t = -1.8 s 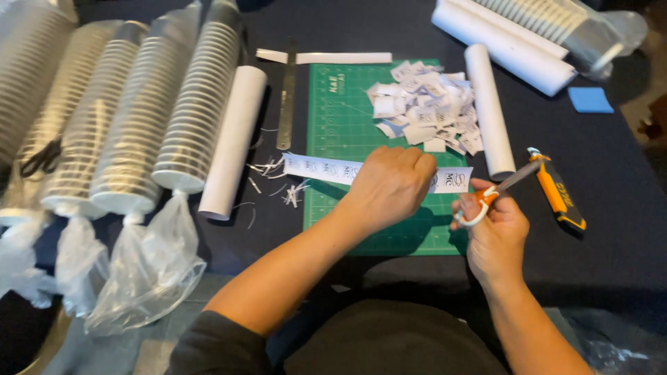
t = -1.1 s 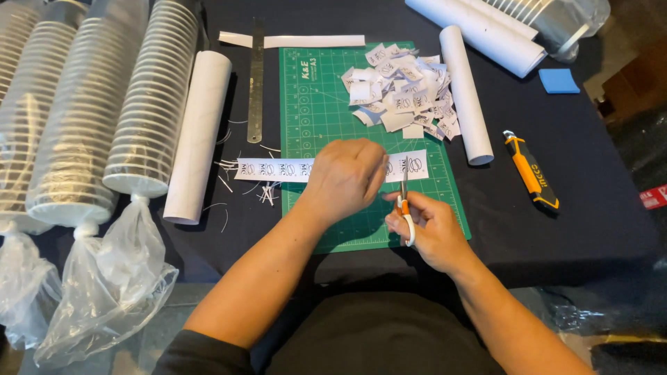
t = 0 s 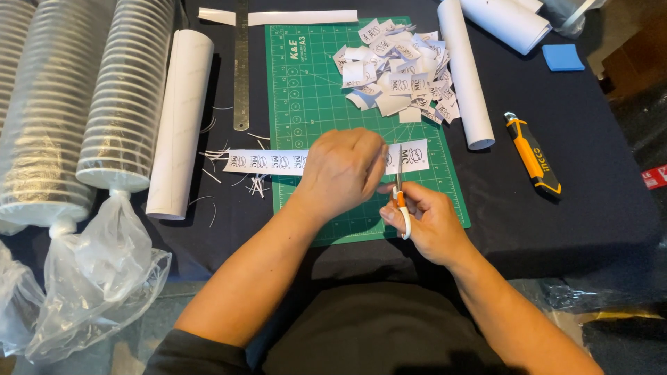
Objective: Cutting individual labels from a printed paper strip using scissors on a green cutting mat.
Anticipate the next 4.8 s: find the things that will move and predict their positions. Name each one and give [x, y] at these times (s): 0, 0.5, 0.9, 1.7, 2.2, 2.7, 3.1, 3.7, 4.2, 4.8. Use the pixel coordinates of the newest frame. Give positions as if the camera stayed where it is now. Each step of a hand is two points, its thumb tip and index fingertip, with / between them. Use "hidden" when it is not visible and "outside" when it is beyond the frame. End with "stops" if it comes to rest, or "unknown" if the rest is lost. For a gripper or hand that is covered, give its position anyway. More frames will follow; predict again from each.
orange and white scissors: [400, 197] [400, 197] [399, 197] [435, 162] [408, 187] [390, 196] stops
left hand: [385, 147]/[370, 161] [381, 144]/[369, 163] [381, 144]/[370, 163] [390, 155]/[381, 164] [364, 137]/[358, 151] [365, 137]/[357, 149] [373, 142]/[363, 152] [374, 142]/[364, 153] [370, 142]/[363, 155] [369, 139]/[363, 155]
right hand: [382, 210]/[381, 192] [382, 210]/[384, 195] [382, 210]/[385, 197] [406, 173]/[416, 155] [385, 199]/[390, 196] [371, 212]/[371, 193] [373, 208]/[375, 190] [373, 207]/[374, 189] [374, 206]/[376, 191] [372, 206]/[377, 196]

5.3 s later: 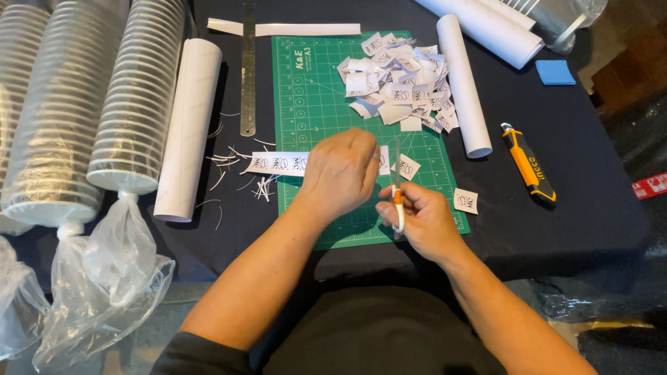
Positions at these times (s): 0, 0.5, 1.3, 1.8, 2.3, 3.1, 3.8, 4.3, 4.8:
orange and white scissors: [397, 194] [440, 164] [396, 201] [396, 201] [396, 201] [443, 163] [396, 203] stops
printed paper label strip: [316, 162] [345, 166] [347, 166] [348, 166] [348, 167] [354, 166] stops
right hand: [379, 209]/[382, 196] [415, 173]/[420, 160] [380, 215]/[381, 201] [381, 213]/[384, 203] [380, 214]/[382, 206] [415, 173]/[423, 161] [380, 217]/[381, 202] [379, 216]/[379, 204] [379, 215]/[380, 208]

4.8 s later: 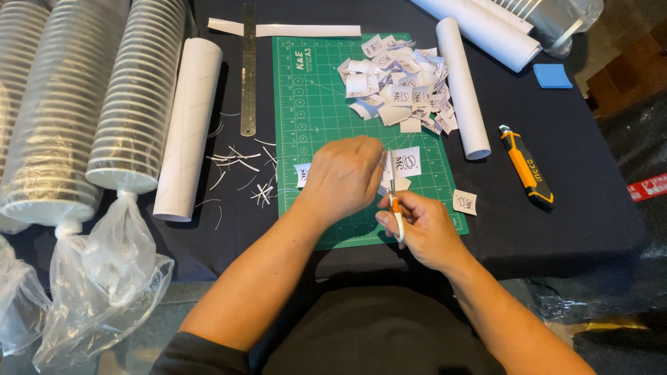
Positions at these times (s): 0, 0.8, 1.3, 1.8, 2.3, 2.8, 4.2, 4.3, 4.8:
orange and white scissors: [395, 202] [427, 174] [420, 199] [398, 203] [397, 204] [396, 204] [426, 192] [412, 207] [398, 204]
printed paper label strip: [357, 168] [351, 177] [391, 160] [392, 165] [393, 165] [391, 164] [390, 161] [391, 161] [394, 168]
left hand: [378, 153]/[371, 167] [387, 164]/[381, 175] [371, 150]/[367, 162] [376, 155]/[371, 168] [378, 155]/[371, 168] [379, 155]/[371, 168] [369, 150]/[364, 164] [370, 150]/[365, 165] [381, 158]/[371, 169]
right hand: [380, 215]/[380, 208] [399, 185]/[408, 168] [402, 216]/[404, 201] [382, 218]/[382, 203] [382, 218]/[382, 205] [380, 216]/[381, 207] [410, 206]/[409, 192] [398, 221]/[395, 209] [383, 218]/[383, 207]

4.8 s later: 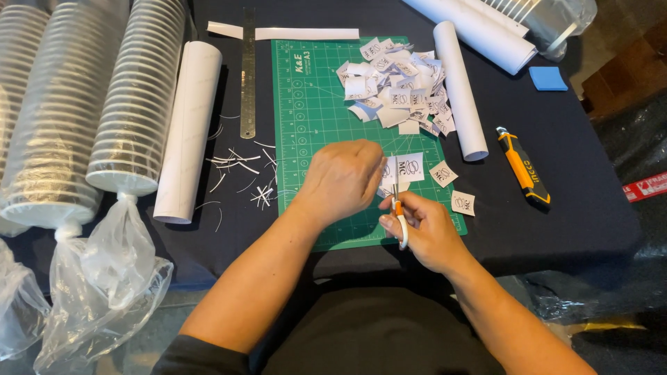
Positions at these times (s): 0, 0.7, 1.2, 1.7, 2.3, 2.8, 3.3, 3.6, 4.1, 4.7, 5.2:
orange and white scissors: [397, 205] [398, 205] [397, 206] [424, 183] [440, 176] [402, 199] [403, 195] [402, 195] [401, 195] [400, 197] [467, 189]
printed paper label strip: [394, 169] [394, 168] [393, 168] [393, 177] [398, 154] [399, 157] [401, 159] [401, 159] [399, 159] [383, 160] [381, 166]
left hand: [380, 159]/[370, 170] [379, 157]/[369, 171] [376, 158]/[369, 170] [384, 164]/[379, 173] [384, 160]/[390, 151] [386, 168]/[389, 152] [388, 171]/[390, 156] stops
right hand: [382, 219]/[382, 208] [383, 217]/[383, 210] [383, 220]/[384, 213] [395, 195]/[404, 174] [422, 181]/[422, 173] [385, 210]/[385, 196] [384, 207]/[387, 199] [384, 208]/[385, 199] [384, 207]/[385, 198] [384, 208]/[387, 202] [444, 197]/[441, 183]

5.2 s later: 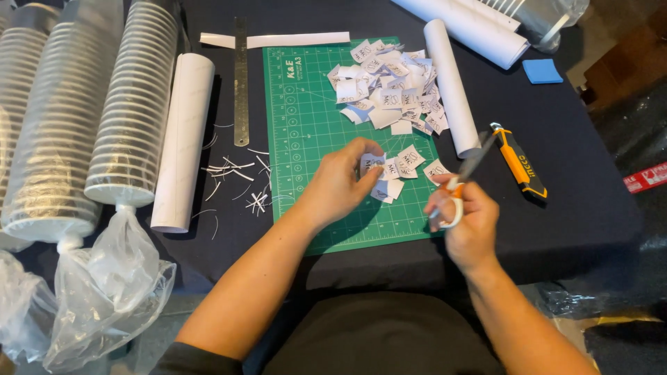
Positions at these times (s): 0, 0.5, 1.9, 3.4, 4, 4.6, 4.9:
orange and white scissors: [457, 186] [496, 180] [531, 111] [517, 124] stops
pile of cut paper labels: [389, 86] [389, 86] [390, 109] [402, 122] [399, 123] [390, 119] [387, 114]
left hand: [377, 175]/[381, 157] [451, 215]/[427, 157] [414, 57]/[392, 39] [432, 120]/[419, 82] [433, 112]/[418, 79] [409, 172]/[390, 109] [395, 131]/[366, 82]
right hand: [436, 195]/[434, 180] [464, 183]/[469, 173] [507, 140]/[527, 126] [469, 116]/[464, 88] [468, 117]/[464, 89] [407, 129]/[412, 91] [412, 120]/[427, 83]

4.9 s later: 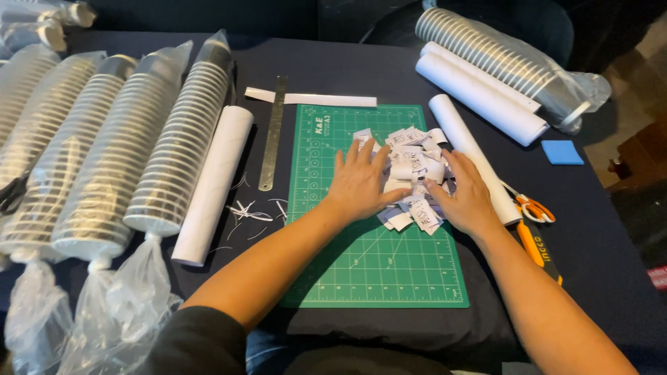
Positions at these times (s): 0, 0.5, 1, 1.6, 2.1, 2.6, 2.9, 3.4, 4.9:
left hand: [409, 195]/[387, 147] [427, 207]/[399, 153] [431, 212]/[401, 152] [423, 205]/[410, 160] [407, 200]/[399, 159] [410, 207]/[399, 164] [412, 207]/[397, 164] [409, 197]/[393, 159] [423, 236]/[408, 172]
right hand: [428, 185]/[446, 153] [434, 183]/[448, 157] [424, 188]/[440, 153] [431, 181]/[452, 149] [424, 172]/[446, 139] [414, 187]/[420, 156] [419, 180]/[422, 154] [437, 170]/[444, 148] [438, 130]/[444, 115]

